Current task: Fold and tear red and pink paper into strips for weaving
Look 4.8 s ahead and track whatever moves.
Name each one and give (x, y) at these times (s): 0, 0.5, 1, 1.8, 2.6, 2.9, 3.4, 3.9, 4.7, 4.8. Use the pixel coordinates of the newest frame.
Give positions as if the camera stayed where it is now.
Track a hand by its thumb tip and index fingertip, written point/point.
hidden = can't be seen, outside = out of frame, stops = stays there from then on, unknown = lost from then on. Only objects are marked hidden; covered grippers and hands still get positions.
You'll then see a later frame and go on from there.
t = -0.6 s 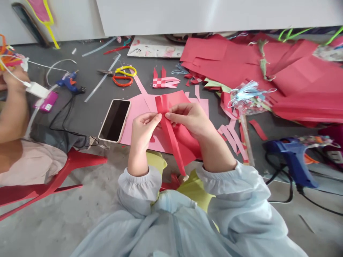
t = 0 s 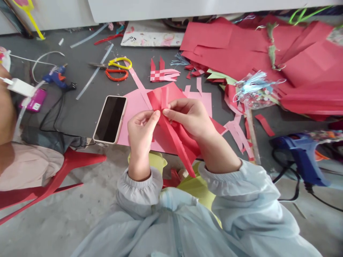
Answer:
red paper sheet: (177, 132) (177, 128) (174, 126) (174, 124) (170, 98) (167, 98) (169, 97) (167, 101) stops

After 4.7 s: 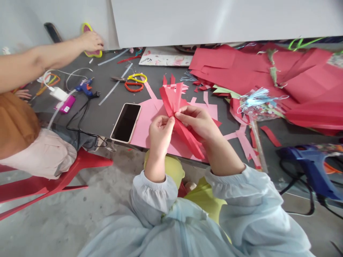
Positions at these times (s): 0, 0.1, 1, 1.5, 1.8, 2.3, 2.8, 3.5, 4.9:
red paper sheet: (180, 107) (180, 107) (179, 103) (177, 103) (175, 104) (177, 103) (175, 102) (173, 103) (172, 101)

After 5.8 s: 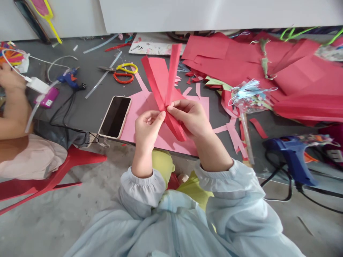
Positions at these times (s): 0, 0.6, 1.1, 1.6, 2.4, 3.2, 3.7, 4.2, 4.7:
red paper sheet: (162, 91) (157, 87) (163, 85) (158, 85) (155, 83) (156, 81) (152, 79) (153, 83) (153, 77)
long red paper strip: (173, 73) (167, 70) (165, 76) (177, 62) (157, 66) (166, 61) (160, 74) (168, 88) (169, 88)
left hand: (170, 111)/(163, 116) (165, 108)/(161, 114) (168, 109)/(164, 114) (167, 108)/(162, 114) (163, 106)/(159, 112) (167, 108)/(161, 115) (165, 107)/(159, 114) (169, 108)/(162, 114) (164, 109)/(159, 114)

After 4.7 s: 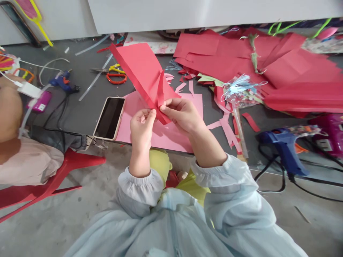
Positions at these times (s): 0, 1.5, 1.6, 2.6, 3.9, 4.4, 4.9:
red paper sheet: (144, 77) (147, 80) (145, 79) (148, 88) (141, 90) (137, 96) (136, 90)
long red paper strip: (161, 87) (159, 96) (159, 96) (157, 94) (154, 95) (159, 91) (159, 91)
left hand: (158, 108)/(153, 113) (157, 107)/(153, 113) (157, 106)/(152, 113) (156, 106)/(153, 112) (150, 106)/(149, 112) (144, 104)/(142, 110) (141, 96)/(138, 103)
right hand: (159, 109)/(161, 109) (157, 112)/(159, 113) (157, 111)/(159, 114) (157, 110)/(160, 113) (157, 111)/(159, 110) (160, 106)/(164, 100) (164, 105)/(167, 96)

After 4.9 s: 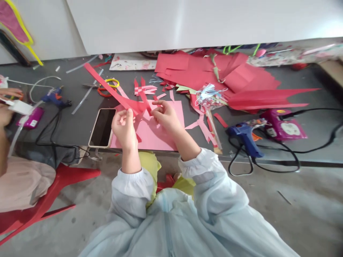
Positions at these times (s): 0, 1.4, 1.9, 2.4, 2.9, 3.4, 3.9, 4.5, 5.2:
red paper sheet: (126, 103) (151, 89) (156, 99) (154, 114) (155, 114) (147, 112) (160, 112) (164, 112) (163, 113)
long red paper strip: (146, 102) (170, 114) (170, 114) (170, 114) (170, 114) (170, 114) (170, 114) hidden hidden
left hand: (131, 107)/(129, 113) (158, 108)/(156, 114) (162, 104)/(155, 115) (145, 84)/(150, 75) (139, 83)/(137, 86) (124, 80)/(124, 82) (151, 86)/(151, 88) (158, 89)/(157, 90) (158, 89)/(156, 91)
right hand: (151, 113)/(153, 105) (162, 68)/(160, 87) (158, 92)/(161, 90) (157, 101)/(156, 97) (156, 97)/(154, 95) (158, 113)/(156, 107) (159, 93)/(158, 94) (160, 82)/(160, 87) (161, 83)/(159, 88)

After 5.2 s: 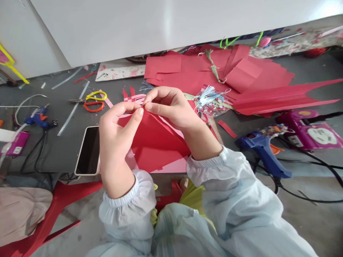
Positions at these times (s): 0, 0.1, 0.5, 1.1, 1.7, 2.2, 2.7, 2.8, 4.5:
red paper sheet: (153, 139) (153, 139) (153, 139) (153, 140) (152, 140) (152, 140) (151, 140) (151, 140) (140, 124)
left hand: (144, 110)/(142, 111) (142, 109)/(142, 110) (141, 108)/(141, 108) (143, 111)/(141, 109) (140, 109)/(139, 107) (138, 108)/(136, 109) (136, 109)/(134, 108) (135, 109)/(134, 108) (125, 98)/(135, 107)
right hand: (144, 106)/(146, 107) (144, 106)/(145, 107) (143, 105)/(147, 106) (144, 109)/(146, 108) (144, 107)/(147, 107) (142, 113)/(146, 109) (144, 110)/(146, 110) (144, 109)/(146, 109) (147, 92)/(147, 99)

